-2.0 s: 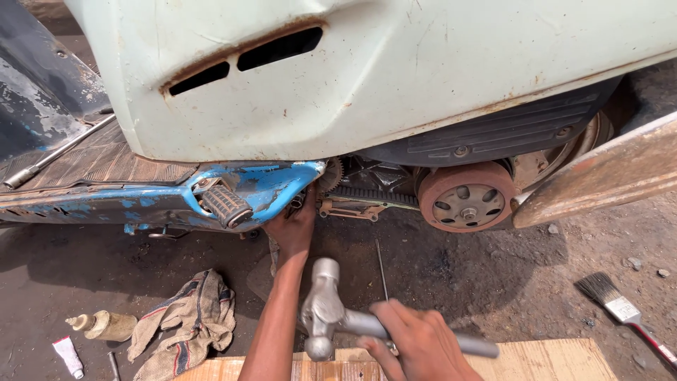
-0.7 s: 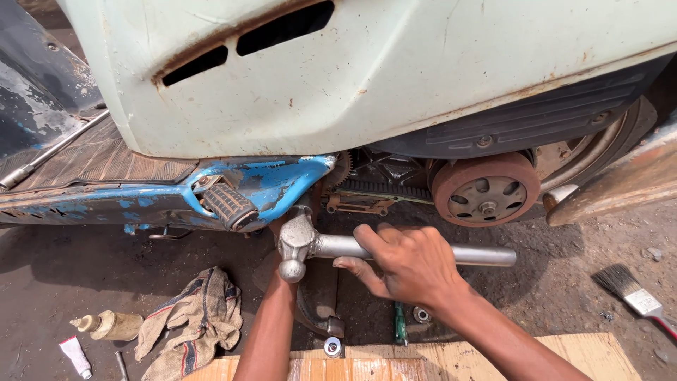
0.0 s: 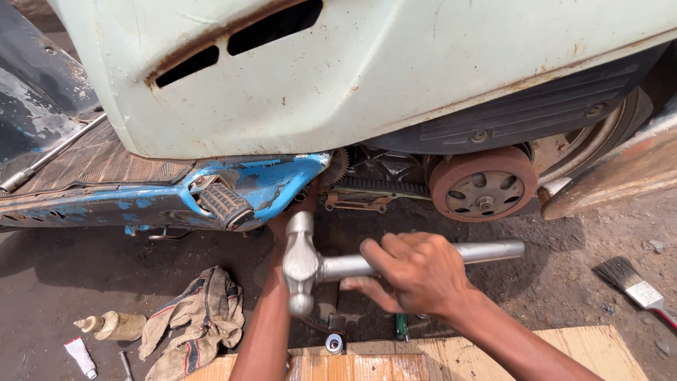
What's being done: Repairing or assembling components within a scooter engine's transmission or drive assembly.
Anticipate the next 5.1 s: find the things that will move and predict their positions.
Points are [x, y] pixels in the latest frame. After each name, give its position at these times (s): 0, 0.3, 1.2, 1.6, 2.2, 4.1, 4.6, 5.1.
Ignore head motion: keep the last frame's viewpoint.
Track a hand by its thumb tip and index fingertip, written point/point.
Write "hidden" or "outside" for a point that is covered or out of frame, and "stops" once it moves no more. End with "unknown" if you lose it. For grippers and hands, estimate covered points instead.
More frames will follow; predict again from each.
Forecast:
steel ball-peen hammer: [381, 262] [373, 248] [377, 264] [383, 247] [426, 318] hidden hidden outside
left hand: [275, 193]/[279, 178] [265, 195]/[287, 188] [263, 190]/[279, 176] [278, 188]/[302, 177] [279, 182]/[297, 167] [352, 173]/[319, 173] [357, 173]/[319, 170] [360, 169]/[308, 165]
right hand: [349, 285]/[381, 267] [335, 271]/[370, 254] [338, 277]/[373, 256] [341, 280]/[381, 259] [394, 335]/[419, 320] unknown

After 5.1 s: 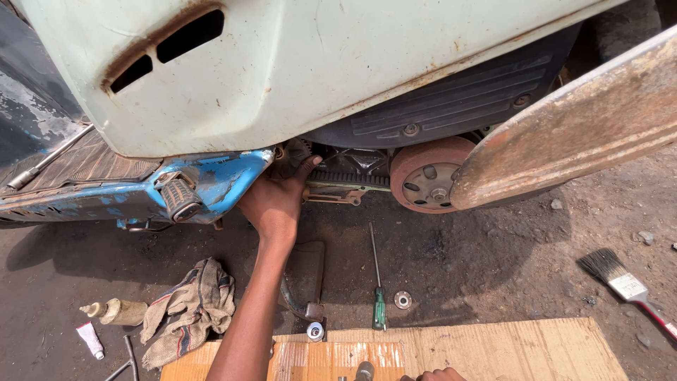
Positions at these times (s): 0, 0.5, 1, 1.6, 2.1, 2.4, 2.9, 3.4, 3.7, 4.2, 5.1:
steel ball-peen hammer: [365, 373] outside outside outside outside [396, 352] [314, 260] [320, 252] [334, 245] [346, 257] [355, 268]
tubular steel socket spanner: hidden outside outside [264, 274] [254, 203] [256, 189] [272, 193] [275, 194] [277, 194] [279, 195] [271, 195]
left hand: [319, 162]/[273, 159] outside/[319, 367] outside [282, 274]/[278, 263] [271, 180]/[259, 177] [276, 175]/[256, 169] [284, 192]/[271, 174] [275, 190]/[292, 169] [270, 190]/[287, 172] [271, 198]/[286, 182] [298, 180]/[280, 170]
right hand: outside/[407, 377] outside outside outside outside/[419, 375] [378, 359]/[388, 344] [281, 269]/[312, 256] [273, 272]/[318, 263] [281, 269]/[326, 259] [292, 269]/[337, 256] [302, 276]/[343, 268]

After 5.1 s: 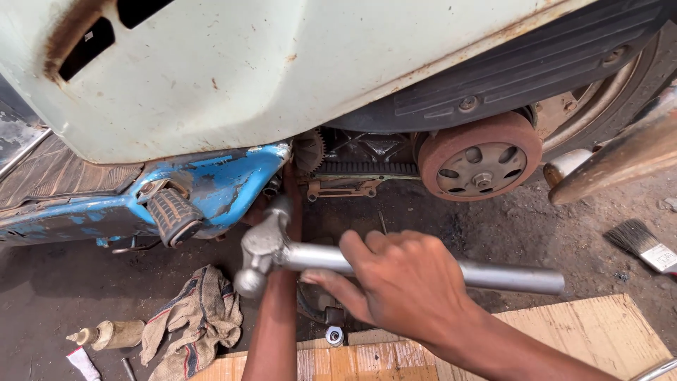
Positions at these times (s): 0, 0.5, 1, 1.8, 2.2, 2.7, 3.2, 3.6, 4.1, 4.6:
steel ball-peen hammer: [381, 266] hidden hidden outside stops
tubular steel socket spanner: [272, 188] [371, 355] [370, 362] [367, 372] stops
finned toothed pulley plate: [307, 152] [307, 152] [307, 152] [294, 144] [294, 148] [303, 150] [303, 151] [305, 145] stops
left hand: [297, 167]/[276, 156] [372, 360]/[361, 348] [326, 286]/[321, 277] [266, 155]/[255, 154] [267, 157]/[262, 162] [269, 175]/[271, 163] [230, 176]/[238, 157] [249, 175]/[241, 162] [260, 175]/[247, 165] [266, 167]/[259, 156]

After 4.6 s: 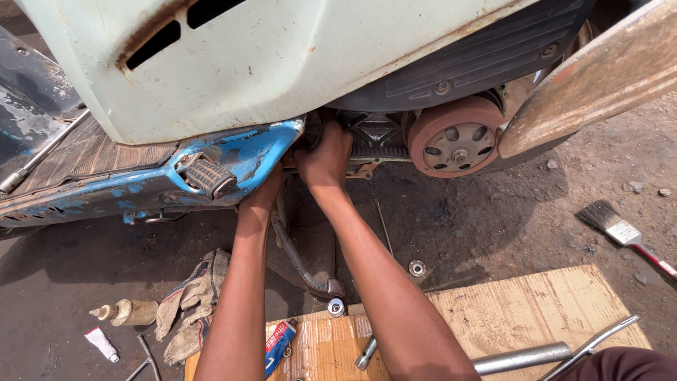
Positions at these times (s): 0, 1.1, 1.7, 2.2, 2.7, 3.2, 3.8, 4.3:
finned toothed pulley plate: [312, 131] [341, 304] [492, 303] [477, 312] [483, 308] stops
starter pinion gear assembly: hidden hidden [348, 286] [348, 286] [347, 284] [441, 247] [446, 261] [453, 268]
shiny flat washer: [335, 308] [335, 308] [335, 308] [335, 308] [335, 308] [298, 304] [327, 325] [348, 340]
left hand: [271, 158]/[263, 149] [298, 171]/[278, 161] [301, 216]/[287, 202] [328, 296]/[320, 281] [283, 299]/[271, 293] [314, 306]/[292, 307] [337, 341]/[339, 328] [359, 296]/[352, 280]
right hand: [300, 142]/[312, 112] [342, 309]/[357, 317] [494, 301]/[503, 294] [465, 317]/[488, 298] [355, 297]/[354, 271] [438, 257]/[447, 232] [442, 275]/[450, 247] [452, 283]/[458, 259]

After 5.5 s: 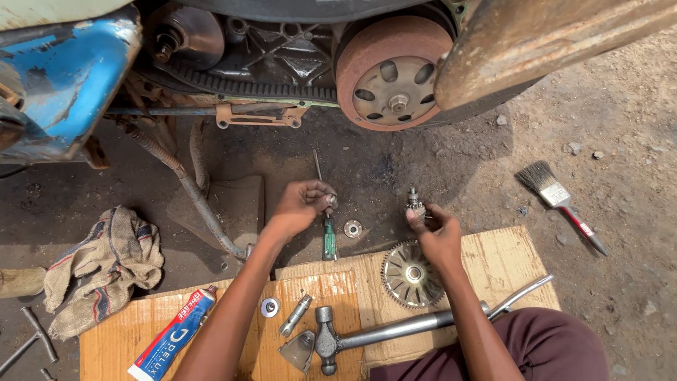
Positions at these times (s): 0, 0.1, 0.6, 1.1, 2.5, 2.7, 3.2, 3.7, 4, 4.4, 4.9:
starter pinion gear assembly: [416, 207] [427, 205] [426, 215] [416, 221] [381, 279] [379, 287] [373, 297] [368, 302] [368, 302] [368, 304] [363, 307]
left hand: [332, 202]/[336, 198] [353, 206]/[355, 204] [324, 323]/[317, 316] [220, 276]/[217, 266] [336, 292]/[343, 278] [349, 296]/[354, 281] [357, 298]/[361, 286] [357, 309]/[355, 288] [349, 304]/[349, 290] [348, 311]/[348, 286] [346, 310]/[346, 294]
right hand: [408, 217]/[425, 206] [418, 212]/[437, 204] [422, 223]/[433, 203] [410, 229]/[424, 206] [389, 297]/[384, 259] [384, 302]/[380, 263] [380, 311]/[374, 273] [374, 316]/[371, 278] [371, 318]/[375, 278] [372, 319]/[375, 285] [369, 325]/[370, 287]

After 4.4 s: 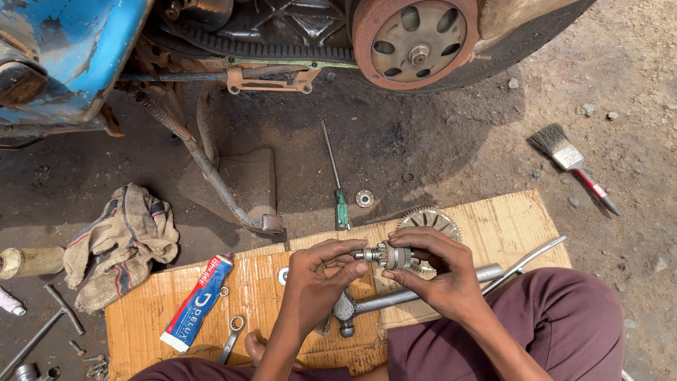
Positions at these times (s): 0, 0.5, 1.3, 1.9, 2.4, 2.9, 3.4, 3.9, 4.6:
starter pinion gear assembly: [388, 256] [383, 260] [392, 265] [397, 264] [393, 268] stops
left hand: [366, 267]/[365, 244] [364, 267]/[363, 253] [380, 281]/[376, 258] [377, 283]/[373, 258] [376, 288]/[375, 267] [376, 288]/[371, 263] [379, 290]/[378, 256] [377, 282]/[374, 257] [375, 290]/[376, 260]
right hand: [390, 275]/[392, 242] [387, 282]/[387, 246] [400, 288]/[400, 251] [405, 287]/[405, 249] [402, 290]/[400, 250] [399, 293]/[397, 252] [401, 290]/[397, 250] [404, 283]/[401, 243] [402, 279]/[398, 247]

